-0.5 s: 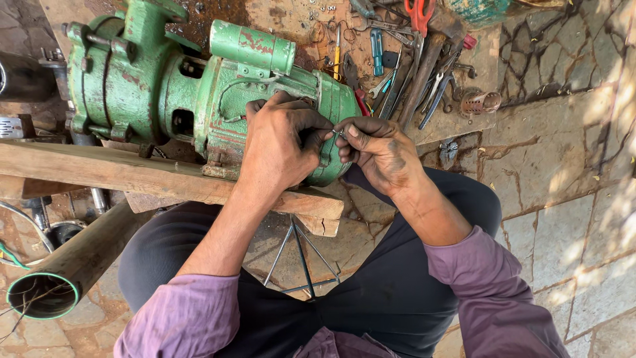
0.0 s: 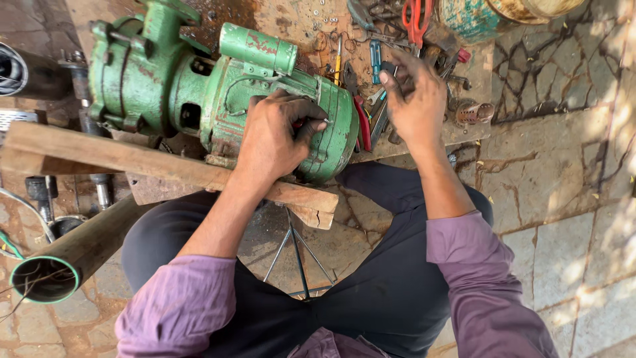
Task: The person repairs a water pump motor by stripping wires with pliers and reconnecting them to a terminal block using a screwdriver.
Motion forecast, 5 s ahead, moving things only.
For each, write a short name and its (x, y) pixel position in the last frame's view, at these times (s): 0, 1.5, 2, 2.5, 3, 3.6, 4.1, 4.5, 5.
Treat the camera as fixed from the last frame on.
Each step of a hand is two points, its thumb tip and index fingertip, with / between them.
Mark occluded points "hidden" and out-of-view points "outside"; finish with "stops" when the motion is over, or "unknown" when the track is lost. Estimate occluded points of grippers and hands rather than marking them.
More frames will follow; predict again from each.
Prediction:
small metal terminal screw: (326, 120) hidden (302, 120) (299, 120) (300, 120) (303, 120) (305, 121) (303, 121) hidden
left hand: (320, 127)/(320, 119) (291, 127)/(283, 121) (298, 130)/(290, 122) (298, 133)/(288, 134) (300, 133)/(289, 131) (290, 136)/(271, 132) (293, 139)/(275, 138) (299, 136)/(281, 136) (297, 137)/(287, 132)
right hand: (377, 76)/(385, 63) (309, 135)/(310, 122) (305, 119)/(304, 106) (307, 117)/(308, 109) (308, 120)/(310, 114) (313, 137)/(307, 127) (314, 132)/(309, 114) (313, 130)/(310, 122) (307, 129)/(312, 119)

